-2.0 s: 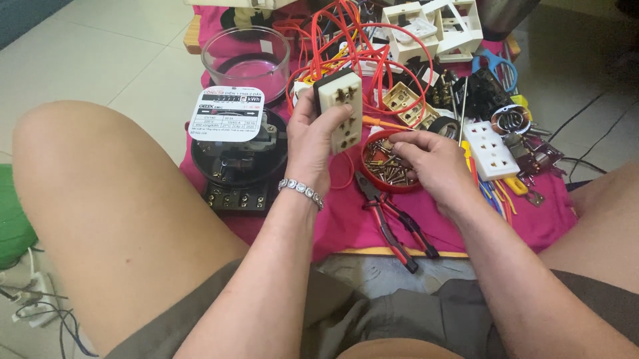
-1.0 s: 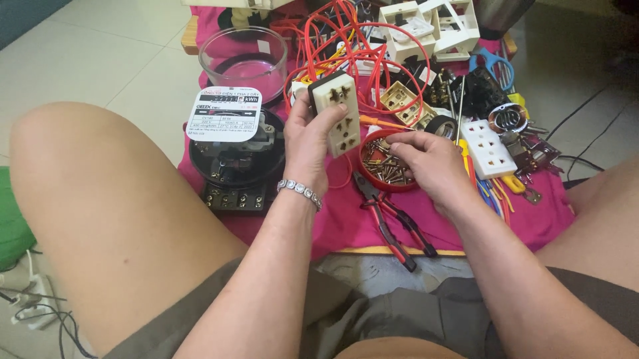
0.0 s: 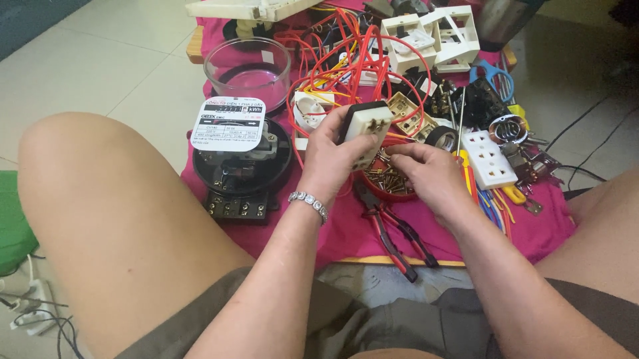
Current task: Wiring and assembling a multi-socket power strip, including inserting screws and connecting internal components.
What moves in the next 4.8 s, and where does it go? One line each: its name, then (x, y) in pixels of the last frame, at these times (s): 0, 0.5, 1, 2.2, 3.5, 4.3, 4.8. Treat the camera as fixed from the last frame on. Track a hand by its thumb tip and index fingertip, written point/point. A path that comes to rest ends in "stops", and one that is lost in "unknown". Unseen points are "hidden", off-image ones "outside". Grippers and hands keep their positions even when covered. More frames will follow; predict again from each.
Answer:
white and black multi-socket power strip: (366, 134) (353, 133) (345, 131) (341, 124) (343, 122) (346, 122) (348, 116)
long screwdriver with red handle: (459, 146) (459, 146) (459, 146) (459, 142) (426, 206) (427, 214) (412, 212)
left hand: (377, 141)/(364, 109) (349, 116)/(340, 107) (340, 108)/(332, 107) (354, 124)/(331, 98) (346, 131)/(338, 107) (349, 133)/(341, 106) (352, 134)/(346, 102)
right hand: (394, 161)/(392, 152) (393, 160)/(392, 151) (393, 161)/(392, 151) (455, 159)/(462, 160) (432, 223)/(413, 201) (442, 202)/(407, 198) (416, 214)/(394, 218)

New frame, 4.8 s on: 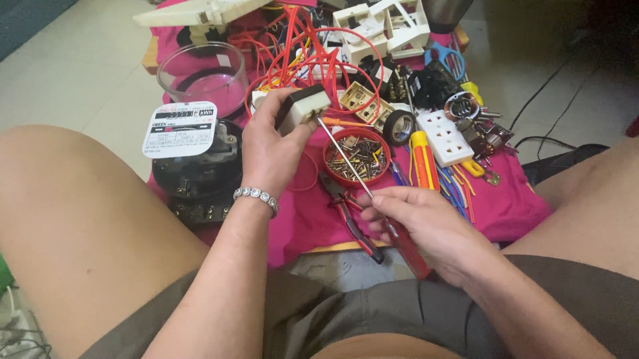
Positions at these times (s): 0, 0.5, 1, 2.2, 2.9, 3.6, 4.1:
long screwdriver with red handle: (372, 197) (366, 192) (364, 192) (360, 141) (355, 142) (355, 133) (357, 130)
left hand: (309, 127)/(299, 96) (308, 131)/(300, 100) (308, 131)/(299, 100) (319, 132)/(308, 100) (319, 131)/(308, 99) (321, 133)/(311, 101) (312, 127)/(298, 99)
right hand: (379, 200)/(360, 206) (362, 197)/(364, 197) (362, 175)/(345, 184) (331, 123)/(335, 126) (330, 113)/(336, 118) (335, 124)/(336, 132) (328, 129)/(338, 135)

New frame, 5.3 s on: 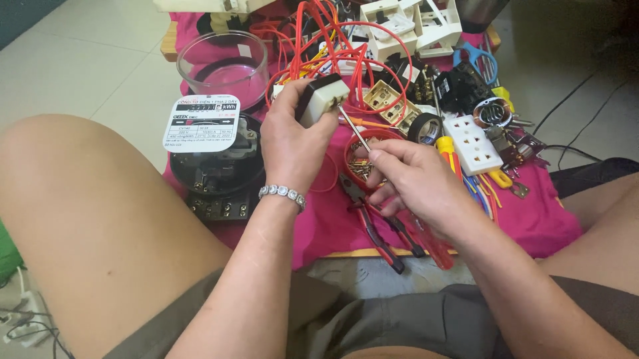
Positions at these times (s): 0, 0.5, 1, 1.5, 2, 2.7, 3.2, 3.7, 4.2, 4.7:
white and black multi-socket power strip: (323, 101) (327, 104) (328, 107) (329, 110) (328, 110) (343, 113) (346, 121) stops
long screwdriver with red handle: (391, 182) (389, 185) (388, 174) (388, 172) (387, 172) (408, 176) (402, 179) (399, 179) (402, 185) (403, 185)
left hand: (333, 116)/(317, 85) (336, 122)/(324, 87) (336, 124)/(324, 89) (336, 126)/(325, 94) (339, 126)/(324, 93) (354, 133)/(342, 98) (356, 137)/(344, 106) (353, 135)/(343, 104) (357, 140)/(348, 103) (358, 138)/(347, 102)
right hand: (378, 154)/(363, 151) (369, 161)/(366, 160) (370, 144)/(359, 147) (359, 149)/(361, 143) (359, 127)/(350, 136) (363, 124)/(361, 123) (365, 129)/(362, 129) (368, 128)/(365, 133) (370, 127)/(370, 131) (367, 119)/(370, 128)

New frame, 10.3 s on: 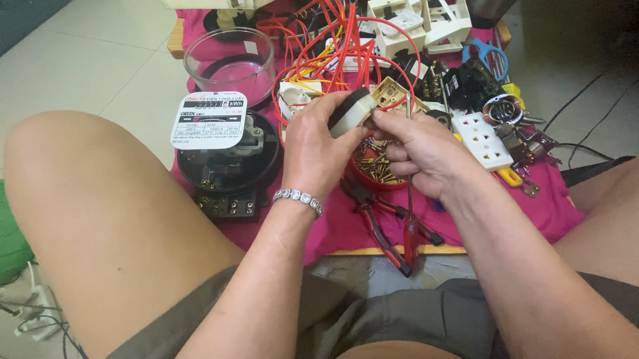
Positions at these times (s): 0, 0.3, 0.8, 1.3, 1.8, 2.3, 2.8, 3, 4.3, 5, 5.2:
right hand: (368, 112)/(376, 122) (369, 114)/(376, 123) (370, 111)/(375, 124) (373, 112)/(376, 124) (366, 117)/(374, 120) (369, 112)/(374, 124) (371, 110)/(375, 124) (369, 111)/(377, 122) (370, 111)/(374, 123) (370, 118)/(375, 116) (382, 106)/(385, 100)

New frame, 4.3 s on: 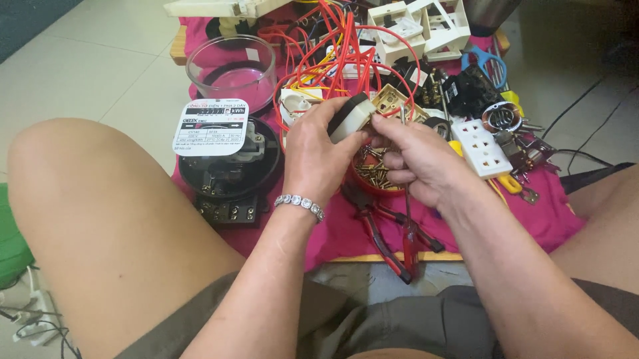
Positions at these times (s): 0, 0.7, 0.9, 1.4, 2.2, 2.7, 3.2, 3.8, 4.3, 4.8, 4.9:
white and black multi-socket power strip: (350, 118) (347, 117) (343, 114) (331, 109) (340, 110) (341, 111) (342, 109) (342, 109) (341, 112) stops
long screwdriver with red handle: (407, 189) (409, 187) (405, 182) (409, 169) (410, 191) (410, 184) (411, 196) (410, 183) (408, 184) (408, 184) (407, 194)
left hand: (363, 139)/(349, 101) (361, 136)/(345, 101) (359, 132)/(339, 101) (342, 124)/(326, 91) (350, 125)/(335, 92) (349, 125)/(336, 94) (354, 126)/(338, 94) (352, 125)/(336, 95) (351, 127)/(337, 95) (354, 130)/(340, 98) (355, 131)/(342, 99)
right hand: (369, 117)/(373, 128) (369, 124)/(374, 122) (381, 112)/(384, 105) (376, 138)/(364, 126) (373, 134)/(360, 121) (375, 134)/(361, 123) (373, 134)/(367, 116) (367, 138)/(361, 130) (372, 137)/(366, 134) (367, 136)/(366, 131) (368, 135)/(357, 133)

